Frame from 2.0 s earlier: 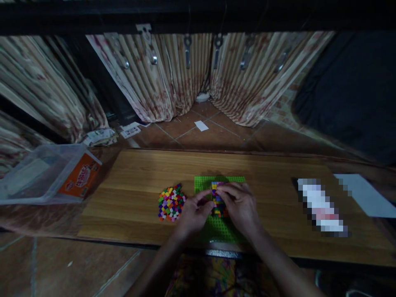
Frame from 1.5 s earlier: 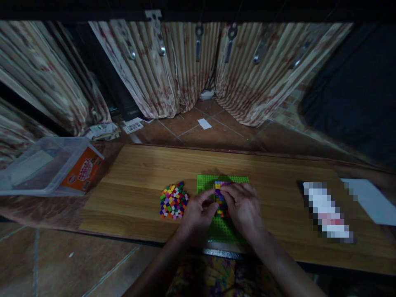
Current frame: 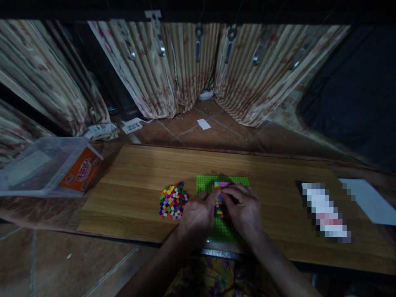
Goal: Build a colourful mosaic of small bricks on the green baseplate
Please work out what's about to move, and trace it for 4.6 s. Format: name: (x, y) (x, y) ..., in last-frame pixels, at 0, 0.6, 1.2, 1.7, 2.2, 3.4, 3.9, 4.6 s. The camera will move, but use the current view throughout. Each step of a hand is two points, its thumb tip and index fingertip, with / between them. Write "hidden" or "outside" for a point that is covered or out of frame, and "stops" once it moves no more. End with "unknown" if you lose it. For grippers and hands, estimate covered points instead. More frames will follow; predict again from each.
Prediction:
small pink brick: hidden hidden (219, 211) (224, 210) (229, 192) hidden hidden hidden
left hand: (213, 205)/(220, 189) (213, 206)/(219, 191) (221, 210)/(215, 194) (228, 209)/(220, 193) (213, 199)/(211, 188) (206, 202)/(219, 189) stops
right hand: (224, 193)/(220, 193) (228, 196)/(222, 194) (229, 223)/(219, 213) (228, 217)/(222, 211) (234, 196)/(227, 194) (228, 191)/(220, 187) stops

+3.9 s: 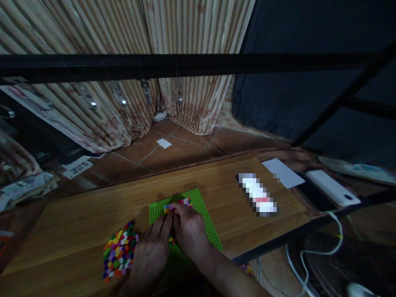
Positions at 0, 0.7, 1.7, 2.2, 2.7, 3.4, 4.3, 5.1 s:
left hand: (159, 234)/(171, 216) (158, 234)/(170, 215) outside/(103, 277) (113, 286)/(107, 265) (148, 273)/(154, 272) (167, 237)/(169, 235) (170, 230)/(170, 217) (170, 230)/(169, 216)
right hand: (176, 214)/(169, 207) (175, 214)/(167, 211) (146, 266)/(138, 272) (141, 260)/(139, 262) (153, 278)/(142, 282) (177, 226)/(173, 225) (177, 214)/(175, 216) (174, 214)/(173, 218)

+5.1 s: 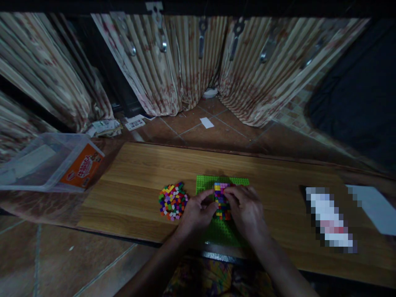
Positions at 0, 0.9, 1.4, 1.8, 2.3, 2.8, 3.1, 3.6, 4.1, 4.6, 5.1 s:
small orange brick: hidden (216, 206) (224, 208) (215, 212) (206, 216) (211, 211) (226, 212) (229, 188) hidden hidden hidden
left hand: (217, 204)/(215, 191) (218, 203)/(213, 194) (230, 210)/(226, 197) (227, 202)/(225, 194) (202, 206)/(205, 199) (211, 214)/(213, 211) (228, 216)/(228, 213) (215, 189)/(216, 180) (219, 188)/(220, 180) (217, 189)/(218, 179) (157, 212)/(161, 200)
right hand: (227, 192)/(223, 195) (236, 211)/(229, 202) (231, 217)/(225, 215) (234, 200)/(229, 202) (232, 204)/(227, 202) (230, 217)/(224, 213) (230, 219)/(224, 214) (231, 189)/(227, 190) (226, 189)/(226, 183) (227, 190)/(225, 182) (192, 204)/(187, 203)

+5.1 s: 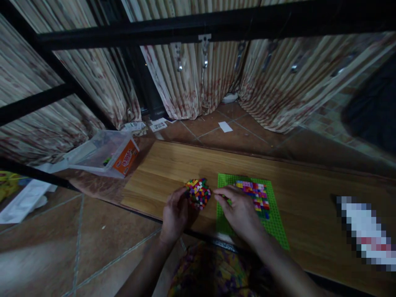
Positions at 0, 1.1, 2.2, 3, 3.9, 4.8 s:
small orange brick: hidden (241, 208) (256, 186) hidden hidden hidden
left hand: (184, 199)/(188, 190) (237, 211)/(241, 209) (249, 183)/(253, 178) (233, 178)/(233, 170) (194, 185)/(199, 172) (251, 211)/(249, 210)
right hand: (217, 195)/(212, 194) (243, 214)/(240, 207) (257, 186)/(256, 186) (266, 182)/(265, 177) (207, 185)/(202, 184) (254, 209)/(250, 205)

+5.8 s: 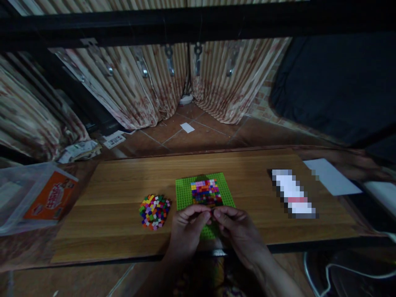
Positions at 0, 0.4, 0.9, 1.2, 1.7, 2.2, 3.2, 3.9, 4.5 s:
small red brick: (212, 212) (207, 191) (202, 191) (204, 190) (202, 189) (204, 188) (210, 198) (204, 191) (204, 188)
small red brick: hidden hidden hidden hidden hidden hidden (191, 209) (192, 209) (190, 201)
left hand: (211, 213)/(212, 213) (193, 200)/(193, 197) (192, 200)/(194, 197) (192, 201)/(194, 196) (194, 202)/(195, 190) (193, 202)/(194, 190) (191, 212)/(194, 207) (191, 213)/(195, 208) (190, 205)/(193, 199)
right hand: (214, 211)/(211, 217) (210, 193)/(206, 190) (203, 191)/(201, 189) (206, 191)/(204, 190) (206, 189)/(204, 189) (204, 188)/(203, 189) (212, 198)/(212, 194) (208, 192)/(204, 193) (207, 189)/(203, 190)

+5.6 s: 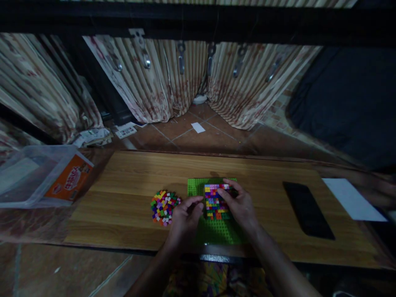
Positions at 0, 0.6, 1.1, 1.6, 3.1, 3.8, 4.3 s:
small red brick: (203, 200) (220, 212) (225, 194) (223, 190) hidden hidden hidden
small green brick: hidden hidden hidden hidden hidden (175, 199) (235, 194)
left hand: (203, 204)/(204, 198) (223, 215)/(221, 203) (202, 199)/(202, 190) (212, 188)/(211, 176) (150, 213)/(151, 200) (154, 218)/(152, 202) (196, 204)/(197, 190)
right hand: (221, 188)/(224, 180) (225, 220)/(217, 212) (226, 196)/(224, 194) (224, 192)/(224, 190) (176, 198)/(168, 196) (177, 201)/(174, 202) (237, 197)/(233, 195)

